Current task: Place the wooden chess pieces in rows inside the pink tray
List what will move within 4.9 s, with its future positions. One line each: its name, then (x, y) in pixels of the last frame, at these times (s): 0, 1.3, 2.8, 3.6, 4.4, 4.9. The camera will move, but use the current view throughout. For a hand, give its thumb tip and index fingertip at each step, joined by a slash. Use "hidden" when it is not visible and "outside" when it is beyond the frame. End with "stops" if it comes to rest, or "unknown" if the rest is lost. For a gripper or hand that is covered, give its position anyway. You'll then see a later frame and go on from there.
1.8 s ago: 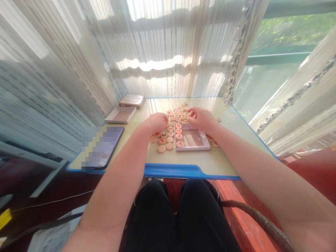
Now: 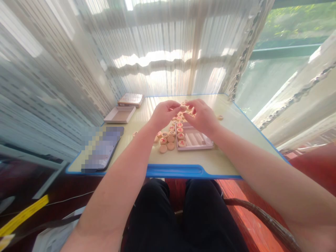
round wooden chess piece: (183, 108) (187, 127) stops
left hand: (185, 108)/(182, 109) (178, 115)/(173, 121) (180, 117)/(172, 122) (168, 108)/(165, 108) (173, 112)/(170, 111) (167, 119)/(170, 111)
right hand: (185, 112)/(185, 106) (191, 128)/(190, 127) (188, 122)/(189, 121) (205, 111)/(202, 110) (199, 110)/(196, 111) (200, 111)/(197, 105)

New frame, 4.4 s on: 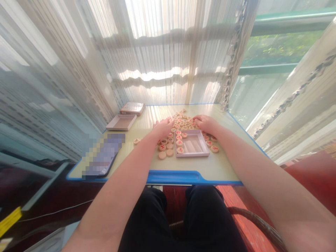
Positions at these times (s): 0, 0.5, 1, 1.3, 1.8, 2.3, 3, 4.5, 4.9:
round wooden chess piece: hidden hidden hidden hidden hidden (197, 122) (196, 121) (185, 133) (185, 132)
left hand: (173, 120)/(170, 119) (167, 126)/(170, 119) (166, 123)/(168, 118) (170, 121)/(172, 121) (172, 124)/(173, 125) (172, 124)/(173, 126) (171, 124)/(173, 125) (172, 125)/(173, 125) (170, 122)/(172, 120)
right hand: (197, 119)/(193, 119) (197, 120)/(194, 113) (198, 118)/(194, 116) (202, 121)/(198, 118) (196, 126)/(198, 127) (196, 125)/(200, 124) (198, 125)/(198, 122) (190, 136)/(186, 130) (190, 119)/(191, 125)

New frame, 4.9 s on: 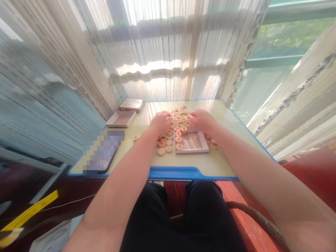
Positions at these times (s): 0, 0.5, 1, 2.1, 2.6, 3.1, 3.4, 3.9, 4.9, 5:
round wooden chess piece: hidden hidden hidden (179, 115) (180, 115) (182, 113) (182, 114) (194, 136) (187, 137) (186, 137)
left hand: (170, 119)/(172, 117) (170, 122)/(169, 123) (170, 130)/(169, 130) (178, 120)/(182, 115) (181, 118)/(181, 114) (181, 117)/(182, 113) (182, 119)/(183, 115) (175, 115)/(176, 112) (173, 118)/(172, 120) (173, 118)/(172, 121)
right hand: (190, 116)/(191, 122) (186, 118)/(187, 121) (186, 118)/(188, 123) (182, 115)/(181, 119) (182, 114)/(181, 117) (184, 113)/(182, 115) (183, 115)/(180, 117) (194, 136)/(200, 138) (191, 140)/(192, 140) (190, 139)/(193, 140)

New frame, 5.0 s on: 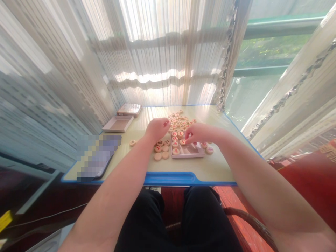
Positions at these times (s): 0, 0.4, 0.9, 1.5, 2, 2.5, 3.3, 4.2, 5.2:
round wooden chess piece: hidden hidden hidden hidden hidden hidden (191, 125) (191, 129) (181, 139)
right hand: (186, 144)/(189, 144) (184, 143)/(187, 142) (185, 143)/(187, 141) (192, 123)/(192, 122) (194, 122)/(191, 119) unknown

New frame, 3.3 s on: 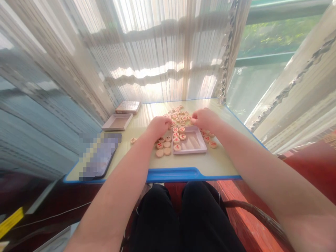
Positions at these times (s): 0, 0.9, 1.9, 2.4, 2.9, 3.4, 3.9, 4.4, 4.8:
round wooden chess piece: (192, 120) (192, 123) (183, 135) stops
right hand: (193, 120)/(193, 121) (190, 129)/(189, 127) (185, 138)/(185, 137) (184, 136)/(183, 137) (183, 136)/(184, 136) (184, 136)/(182, 136) (183, 137)/(182, 136) (186, 115)/(186, 116) (195, 115)/(190, 115)

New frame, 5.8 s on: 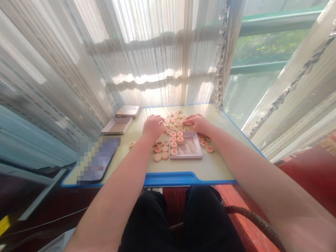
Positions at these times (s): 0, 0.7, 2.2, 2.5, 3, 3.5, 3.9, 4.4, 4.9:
round wooden chess piece: hidden hidden (188, 133) (189, 135) (190, 145) (190, 148) stops
left hand: (162, 123)/(165, 122) (167, 126)/(169, 124) (169, 132)/(169, 134) stops
right hand: (192, 123)/(183, 123) (190, 124)/(191, 124) (186, 134)/(185, 131) (185, 134)/(185, 130) (190, 144)/(188, 140) (189, 139)/(191, 139) (186, 143)/(191, 140) (191, 142)/(189, 140) (188, 138)/(188, 136)

